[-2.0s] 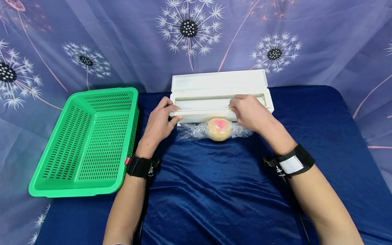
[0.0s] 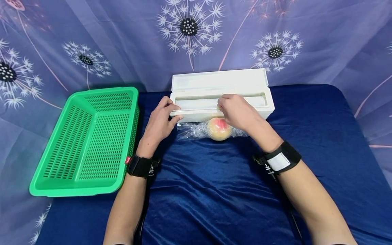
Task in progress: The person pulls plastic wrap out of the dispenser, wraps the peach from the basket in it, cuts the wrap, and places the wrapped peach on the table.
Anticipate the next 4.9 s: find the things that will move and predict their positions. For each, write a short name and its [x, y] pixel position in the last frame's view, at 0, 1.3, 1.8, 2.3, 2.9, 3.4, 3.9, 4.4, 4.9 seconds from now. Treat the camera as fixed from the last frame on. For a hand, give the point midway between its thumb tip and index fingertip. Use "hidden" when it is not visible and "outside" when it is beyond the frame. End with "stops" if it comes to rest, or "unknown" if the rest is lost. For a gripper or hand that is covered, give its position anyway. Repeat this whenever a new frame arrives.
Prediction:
right hand: [226, 109] [212, 110] [206, 109] [203, 110] [198, 109] [193, 109] [189, 107] [187, 109] [185, 110]

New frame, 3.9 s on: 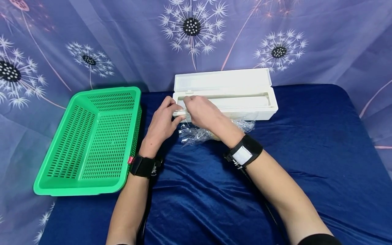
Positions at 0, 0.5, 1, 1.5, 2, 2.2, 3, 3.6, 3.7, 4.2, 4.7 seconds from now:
yellow-pink peach: [215, 137] [215, 137] [215, 137] [215, 137] [215, 137] [215, 137] [213, 132] [212, 129] [213, 129] [214, 129] [221, 127]
clear plastic wrap sheet: [198, 135] [198, 135] [198, 135] [198, 135] [198, 135] [198, 135] [191, 134] [197, 134] [197, 133] [197, 133] [216, 130]
left hand: [185, 113] [185, 113] [185, 113] [184, 114] [181, 113] [182, 114] [185, 113] [184, 113] [184, 113] [187, 108] [218, 130]
right hand: [191, 107] [189, 109] [188, 110] [183, 112] [174, 114] [174, 114] [189, 118] [224, 125] [223, 127] stops

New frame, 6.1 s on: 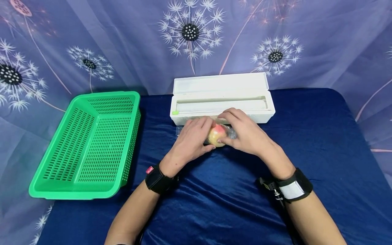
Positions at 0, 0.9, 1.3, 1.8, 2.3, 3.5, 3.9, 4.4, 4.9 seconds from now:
yellow-pink peach: [217, 134] [218, 138] [216, 134] [217, 123] [218, 116] [207, 117] [206, 119] [201, 121] [205, 125]
clear plastic wrap sheet: [229, 133] [228, 138] [227, 136] [205, 111] [211, 95] [193, 96] [221, 139] [213, 151] [218, 154]
left hand: [217, 138] [216, 140] [213, 137] [216, 132] [208, 121] [207, 115] [203, 116] [193, 118] [198, 122]
right hand: [220, 130] [218, 140] [216, 136] [222, 125] [229, 118] [228, 113] [244, 103] [227, 121] [213, 134]

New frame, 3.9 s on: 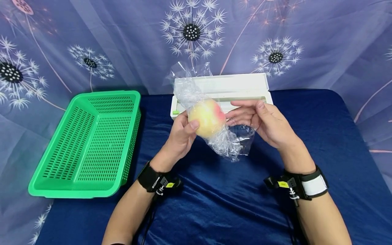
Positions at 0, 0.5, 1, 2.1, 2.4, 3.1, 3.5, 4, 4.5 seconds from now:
yellow-pink peach: [206, 118] [202, 121] [206, 125] [212, 131] [214, 133] [219, 138] [219, 140] [220, 142] [221, 146]
clear plastic wrap sheet: [222, 139] [214, 151] [218, 154] [227, 153] [230, 152] [210, 116] [210, 115] [212, 118] [215, 121]
left hand: [204, 115] [194, 118] [199, 122] [208, 127] [209, 126] [216, 136] [216, 137] [217, 141] [219, 143]
right hand: [245, 103] [228, 120] [215, 133] [213, 136] [214, 136] [222, 136] [226, 134] [232, 124] [232, 117]

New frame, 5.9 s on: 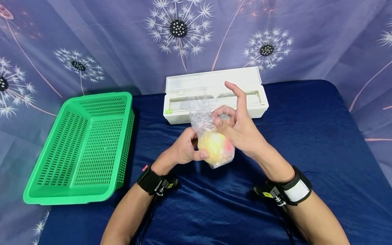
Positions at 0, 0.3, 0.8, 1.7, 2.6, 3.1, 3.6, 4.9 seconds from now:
yellow-pink peach: [216, 148] [215, 144] [210, 133] [200, 138] [204, 138] [205, 138] [204, 137] [208, 141]
clear plastic wrap sheet: [205, 122] [203, 122] [186, 124] [217, 176] [223, 172] [228, 157] [229, 142] [227, 126]
left hand: [215, 142] [213, 139] [211, 131] [193, 155] [201, 156] [203, 150] [205, 146] [209, 148]
right hand: [224, 100] [232, 97] [228, 110] [207, 138] [211, 134] [208, 137] [208, 136] [213, 128]

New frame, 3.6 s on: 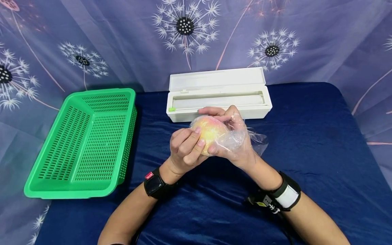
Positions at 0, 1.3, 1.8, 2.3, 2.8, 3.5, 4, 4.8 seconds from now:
yellow-pink peach: [209, 135] [213, 140] [215, 143] [217, 143] [219, 146] [224, 158] [225, 158] [225, 152]
clear plastic wrap sheet: [234, 141] [233, 125] [232, 124] [231, 126] [234, 133] [230, 159] [231, 160] [230, 154]
left hand: [209, 144] [214, 146] [214, 149] [213, 149] [214, 155] [215, 170] [216, 171] [215, 157]
right hand: [214, 135] [219, 126] [224, 129] [225, 129] [226, 127] [229, 133] [234, 139] [229, 130]

